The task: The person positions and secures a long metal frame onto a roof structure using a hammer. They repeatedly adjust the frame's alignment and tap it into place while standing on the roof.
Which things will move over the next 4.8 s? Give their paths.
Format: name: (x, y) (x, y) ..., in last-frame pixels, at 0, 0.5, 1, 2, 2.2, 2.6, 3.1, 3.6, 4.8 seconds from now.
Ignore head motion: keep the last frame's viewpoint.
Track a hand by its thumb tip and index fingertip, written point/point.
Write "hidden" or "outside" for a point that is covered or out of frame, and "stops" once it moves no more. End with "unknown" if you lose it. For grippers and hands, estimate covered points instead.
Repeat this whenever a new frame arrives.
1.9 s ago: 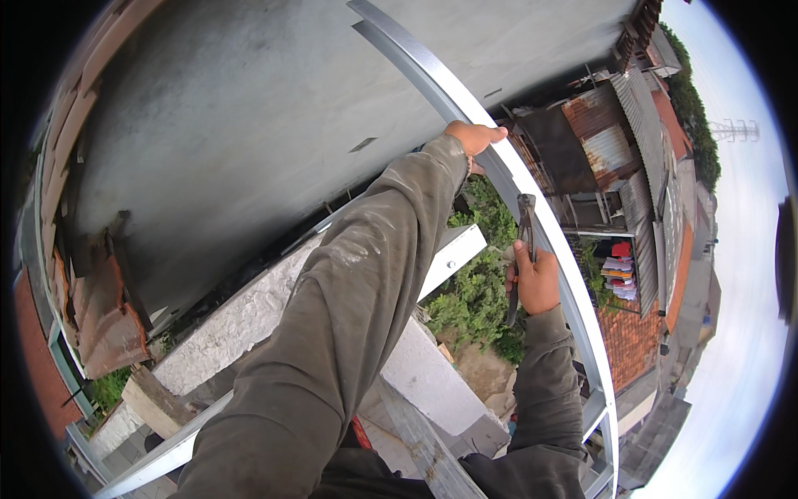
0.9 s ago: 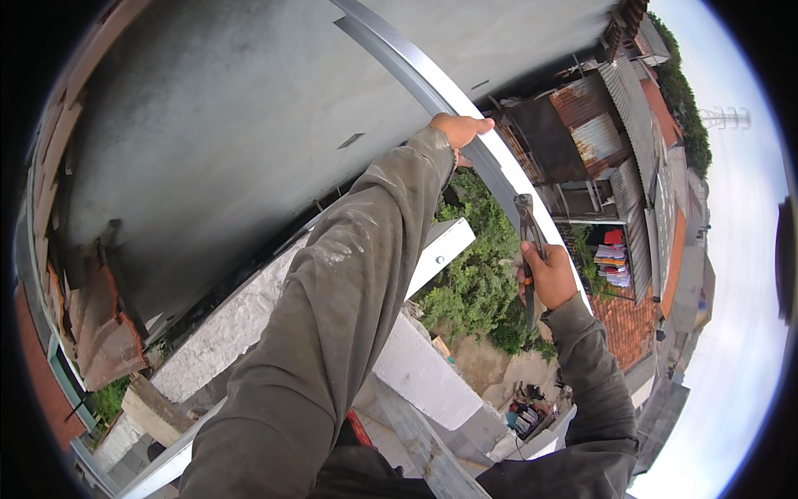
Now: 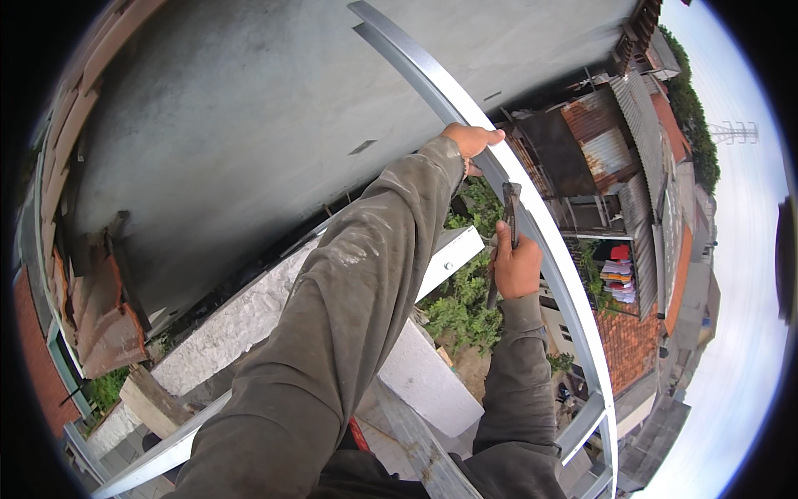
steel pincers with orange and black handles: (509, 230) (513, 234) (532, 244) (521, 248) (508, 223) (508, 224) (488, 233) (477, 265) (478, 255)
left hand: (504, 132)/(493, 138) (502, 132)/(491, 138) (505, 132)/(494, 137) (503, 134)/(493, 140) (501, 132)/(492, 138) (502, 132)/(493, 136) (505, 132)/(490, 138) (513, 156)/(482, 163) (496, 207)/(471, 202)
right hand: (499, 225)/(501, 246) (507, 236)/(506, 250) (525, 240)/(525, 265) (515, 248)/(513, 258) (501, 227)/(506, 232) (497, 220)/(500, 237) (482, 233)/(477, 242) (477, 254)/(470, 259) (457, 277)/(453, 279)

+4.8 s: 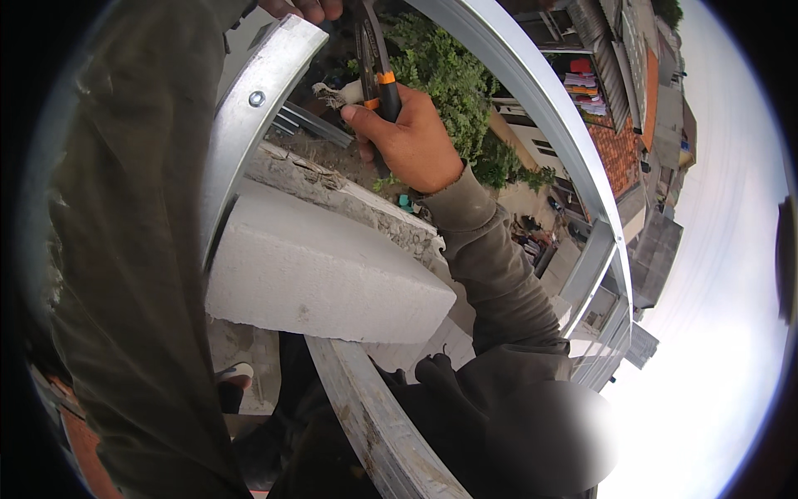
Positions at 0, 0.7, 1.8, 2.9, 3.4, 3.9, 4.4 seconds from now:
steel pincers with orange and black handles: (377, 69) (401, 49) (400, 40) (421, 53) stops
left hand: outside/(338, 4) outside outside outside stops
right hand: (352, 112)/(353, 116) (407, 77)/(396, 76) (392, 63)/(397, 67) (413, 71)/(410, 91) (403, 69)/(411, 75) (399, 71)/(402, 82) (404, 77)/(401, 84)

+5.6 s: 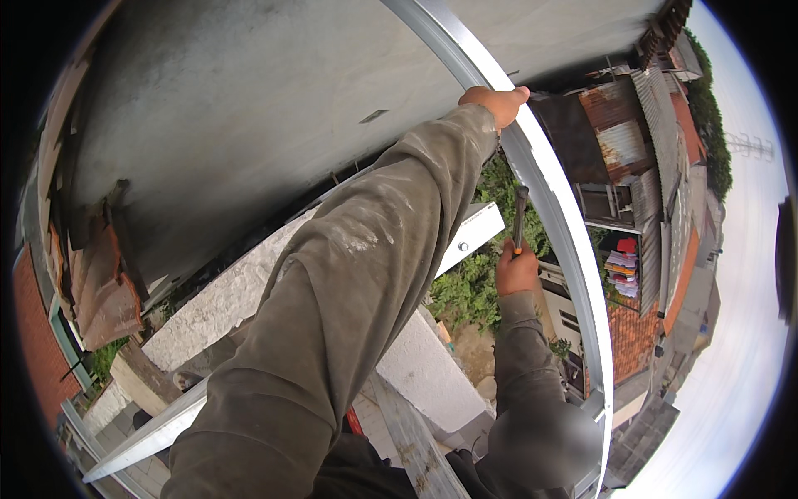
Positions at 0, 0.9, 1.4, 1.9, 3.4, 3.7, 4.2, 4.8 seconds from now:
steel pincers with orange and black handles: (519, 231) (523, 238) (510, 221) (505, 274) hidden hidden (209, 469) (159, 390)
left hand: (523, 91)/(496, 104) (524, 91)/(494, 104) (517, 85)/(499, 94) (505, 76)/(492, 88) (180, 431)/(141, 400) (188, 426)/(151, 404) outside/(211, 487) (172, 404)/(178, 406)
right hand: (505, 242)/(510, 246) (508, 251)/(503, 252) (502, 238)/(504, 242) (505, 296)/(511, 297) (575, 430)/(586, 413) outside (226, 497)/(214, 481) (286, 446)/(270, 420)

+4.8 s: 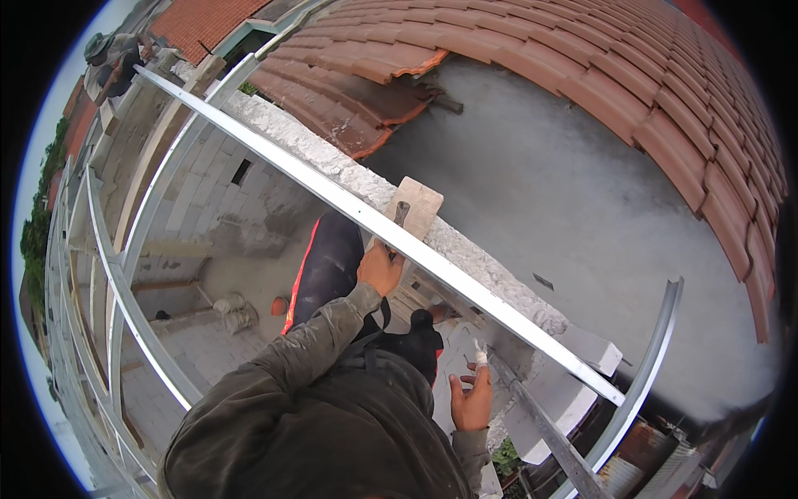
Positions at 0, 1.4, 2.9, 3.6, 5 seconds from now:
steel pincers with orange and black handles: (395, 232) (386, 241) (381, 266) stops
left hand: (402, 255)/(389, 257) (381, 263)/(368, 239) (335, 369)/(334, 367) stops
right hand: (453, 379)/(475, 361) (502, 341)/(521, 329) (452, 277)/(479, 261) (472, 274)/(497, 257) (467, 278)/(497, 258)

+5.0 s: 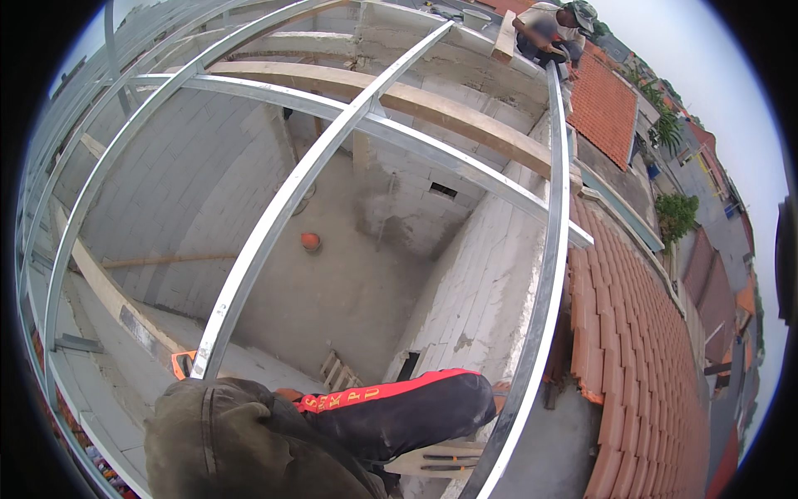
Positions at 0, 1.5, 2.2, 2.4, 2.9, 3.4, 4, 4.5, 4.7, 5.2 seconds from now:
left hand: (313, 409)/(307, 402) (289, 209)/(288, 198) (309, 209)/(302, 198) (307, 209)/(302, 198) (307, 208)/(303, 199) (309, 210)/(304, 183) (313, 209)/(292, 181) (316, 210)/(299, 181) stops
right hand: outside outside (483, 446)/(504, 450) (477, 438)/(499, 440) (476, 431)/(496, 432) (475, 428)/(494, 427) (471, 417)/(489, 414) unknown

